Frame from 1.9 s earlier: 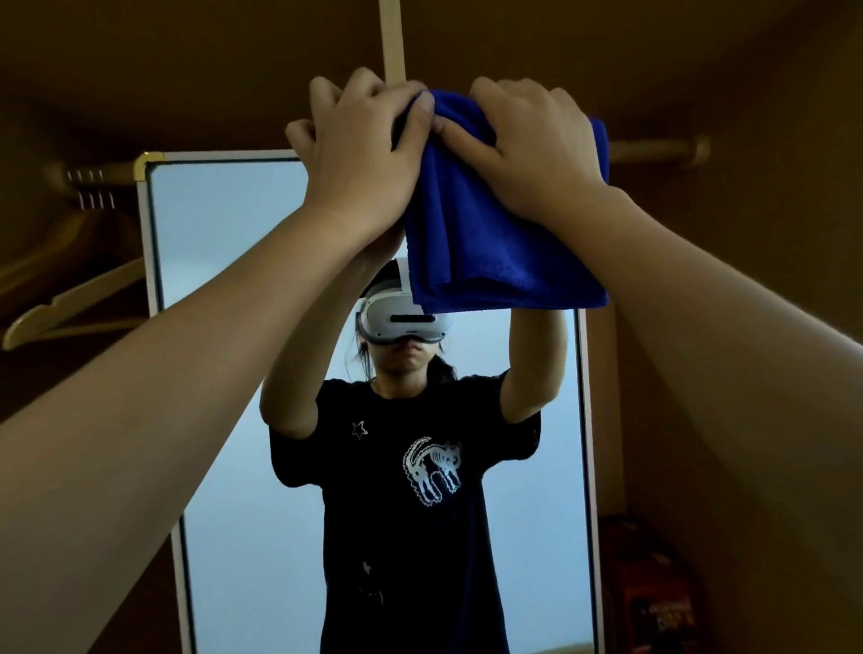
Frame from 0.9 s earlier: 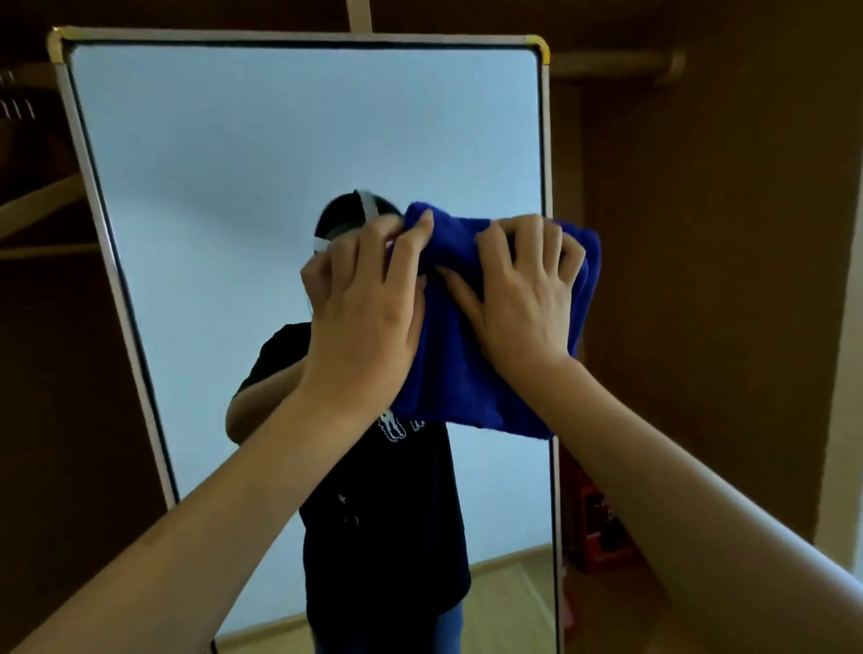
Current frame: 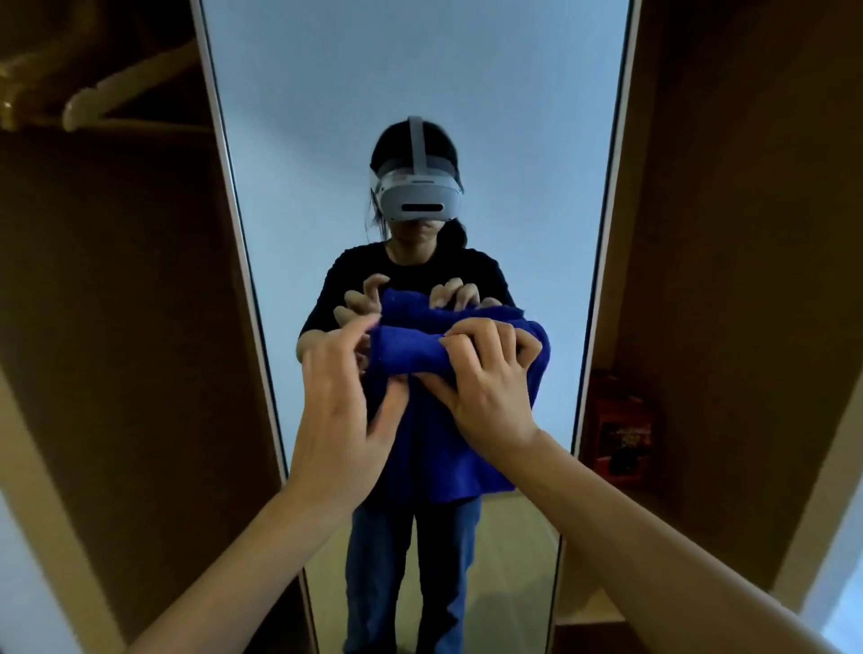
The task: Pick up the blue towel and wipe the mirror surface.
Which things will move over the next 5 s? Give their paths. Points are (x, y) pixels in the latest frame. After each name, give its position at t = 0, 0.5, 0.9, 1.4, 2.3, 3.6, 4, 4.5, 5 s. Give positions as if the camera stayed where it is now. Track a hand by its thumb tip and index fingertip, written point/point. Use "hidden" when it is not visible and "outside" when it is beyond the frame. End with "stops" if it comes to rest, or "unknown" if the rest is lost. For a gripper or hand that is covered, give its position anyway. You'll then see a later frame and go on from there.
blue towel: (438, 411) (142, 371) (111, 332) (167, 209) (177, 55) (249, 289) (255, 288) (266, 404) (268, 436)
left hand: (408, 372)/(388, 318) (63, 259)/(162, 284) (75, 237)/(87, 240) (115, 107)/(68, 62) outside (238, 221)/(254, 157) (238, 208)/(258, 152) (277, 338)/(292, 285) (273, 374)/(280, 309)
right hand: (421, 354)/(448, 342) (119, 285)/(175, 257) (96, 227)/(147, 208) (152, 93)/(145, 74) (194, 73)/outside (279, 335)/(235, 270) (270, 322)/(242, 260) (295, 425)/(257, 376) (305, 452)/(265, 414)

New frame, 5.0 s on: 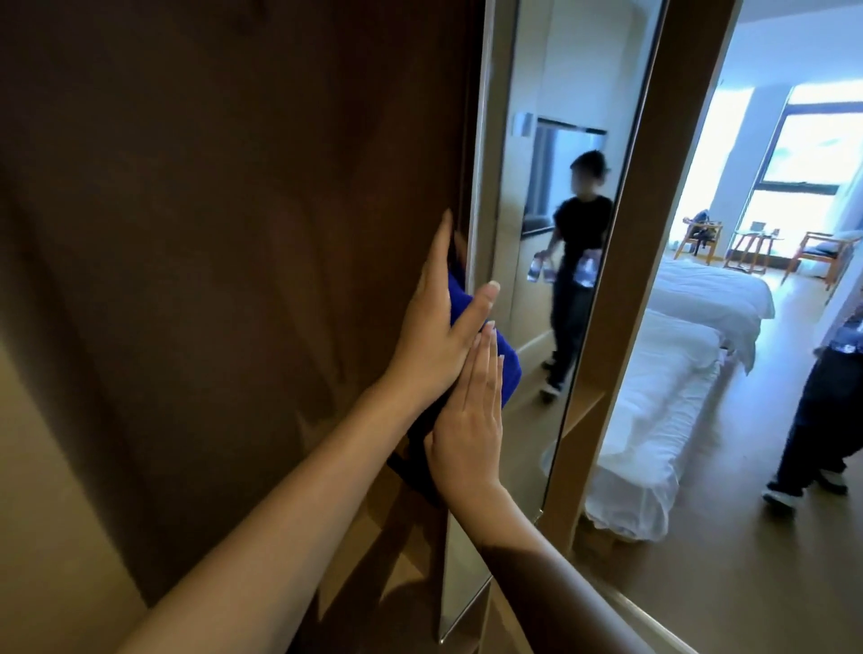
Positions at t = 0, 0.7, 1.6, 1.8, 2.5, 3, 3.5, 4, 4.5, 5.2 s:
blue towel: (465, 364) (461, 429) (448, 579) (452, 611) (452, 626) (448, 633) (468, 596) (470, 594) (479, 596) (488, 628)
left hand: (494, 284)/(447, 216) (475, 331)/(467, 273) (453, 516)/(436, 481) (456, 550)/(439, 519) (452, 576)/(428, 548) (436, 583)/(396, 555) (445, 570)/(412, 563) (428, 576)/(400, 567) (482, 611)/(454, 605) (495, 612)/(483, 611)
right hand: (439, 386)/(487, 332) (440, 417)/(477, 383) (433, 564)/(452, 551) (434, 586)/(458, 581) (421, 612)/(459, 605) (447, 625)/(448, 604) (464, 583)/(468, 570) (469, 577)/(476, 567) (476, 579)/(480, 559) (489, 622)/(476, 581)

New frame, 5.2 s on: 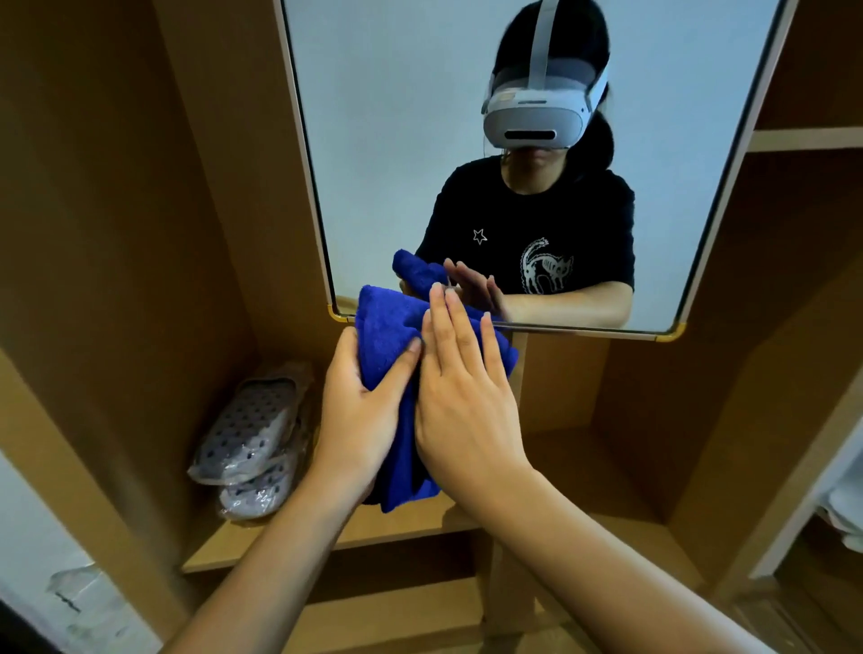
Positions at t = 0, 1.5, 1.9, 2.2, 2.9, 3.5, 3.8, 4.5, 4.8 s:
blue towel: (411, 378) (420, 351) (420, 328) (416, 303) (466, 314) (550, 321) (601, 324) (606, 326) (599, 334)
left hand: (419, 338)/(405, 332) (338, 334)/(368, 326) (409, 380)/(391, 330) (366, 290)/(372, 307) (423, 297)/(406, 320) (508, 306)/(477, 333) (560, 310)/(522, 333) (566, 316)/(536, 332) (564, 317)/(535, 337)
right hand: (420, 374)/(434, 316) (441, 348)/(446, 335) (445, 305)/(460, 320) (450, 301)/(483, 316) (498, 310)/(512, 333) (590, 319)/(605, 341) (645, 322)/(660, 347) (648, 321)/(659, 338) (643, 326)/(672, 339)

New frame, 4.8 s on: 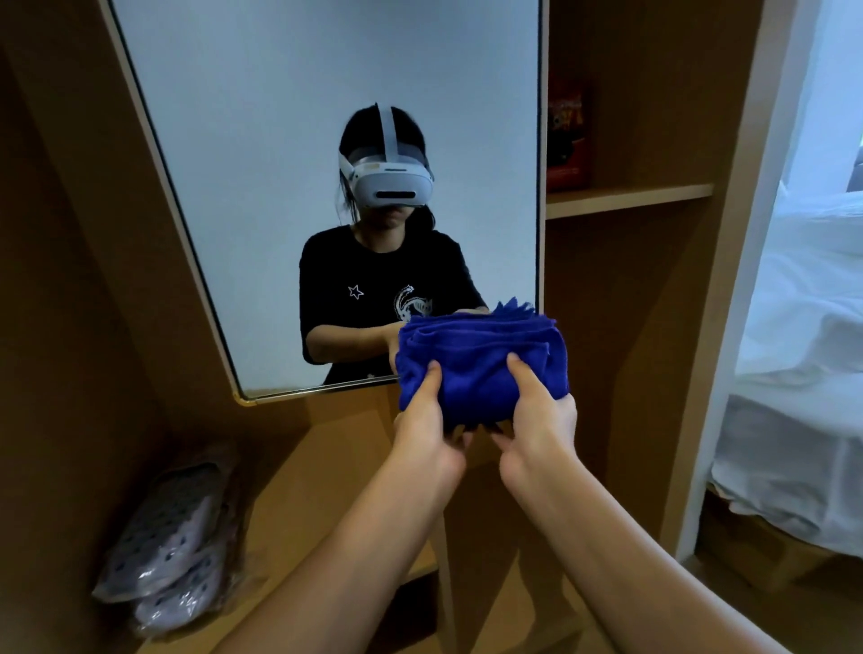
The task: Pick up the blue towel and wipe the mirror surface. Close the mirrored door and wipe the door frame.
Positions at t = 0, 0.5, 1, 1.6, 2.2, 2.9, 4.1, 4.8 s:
blue towel: (480, 369) (438, 334) (392, 254) outside hidden outside outside hidden
framed mirror door: (351, 101) (351, 101) (351, 101) (351, 101) (351, 101) (351, 101) outside outside
left hand: (447, 361)/(433, 380) (392, 331)/(377, 338) (332, 234)/(307, 201) outside unknown
right hand: (509, 358)/(537, 364) (474, 312)/(514, 292) (406, 245)/(441, 198) outside unknown

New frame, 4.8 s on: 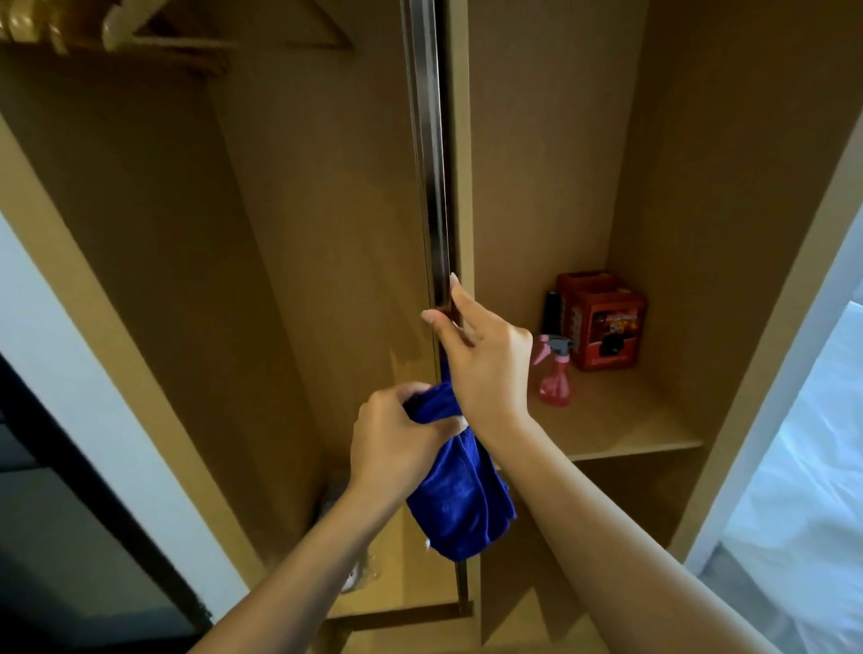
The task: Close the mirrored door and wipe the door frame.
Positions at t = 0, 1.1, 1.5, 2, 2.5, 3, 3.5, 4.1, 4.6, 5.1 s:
blue towel: (456, 479) (453, 397) (448, 397) (423, 327) (414, 93) outside (411, 113) (418, 179) (430, 290) (435, 371)
framed mirror door: (437, 249) (425, 226) (430, 226) (428, 217) stops
left hand: (466, 417)/(459, 399) (448, 344)/(445, 336) (454, 348)/(445, 339) (407, 271)/(397, 249) (367, 2)/outside outside (367, 67)/(362, 63) (394, 152)/(374, 146) (409, 272)/(392, 264) (423, 360)/(406, 350)
right hand: (433, 313)/(458, 270) (425, 272)/(441, 237) (427, 273)/(443, 239) (428, 282)/(415, 286) (429, 88)/(419, 10) outside (452, 101)/(415, 54) (449, 168)/(419, 131) (456, 283)/(433, 259) (459, 368)/(435, 348)

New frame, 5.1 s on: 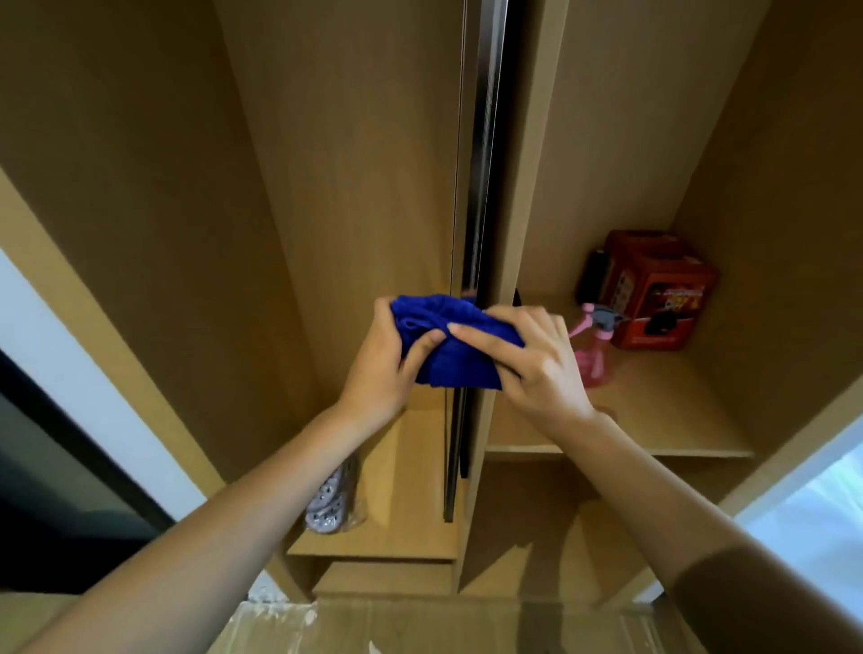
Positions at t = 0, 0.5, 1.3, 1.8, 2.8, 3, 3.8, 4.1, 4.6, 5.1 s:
blue towel: (456, 344) (482, 33) (455, 372) (453, 393) (449, 420) (446, 452) (443, 526) (452, 539) (527, 577) (654, 543)
left hand: (442, 328)/(421, 309) outside (438, 358)/(416, 337) (442, 373)/(420, 355) (437, 408)/(420, 388) (437, 440)/(418, 422) (435, 518)/(420, 507) (449, 530)/(428, 516) (522, 533)/(538, 547) (623, 529)/(624, 507)
right hand: (488, 343)/(460, 313) outside (488, 374)/(463, 347) (489, 393)/(461, 367) (483, 425)/(458, 399) (480, 454)/(454, 431) (466, 528)/(446, 514) (483, 541)/(460, 517) (583, 567)/(556, 546) (714, 558)/(695, 520)

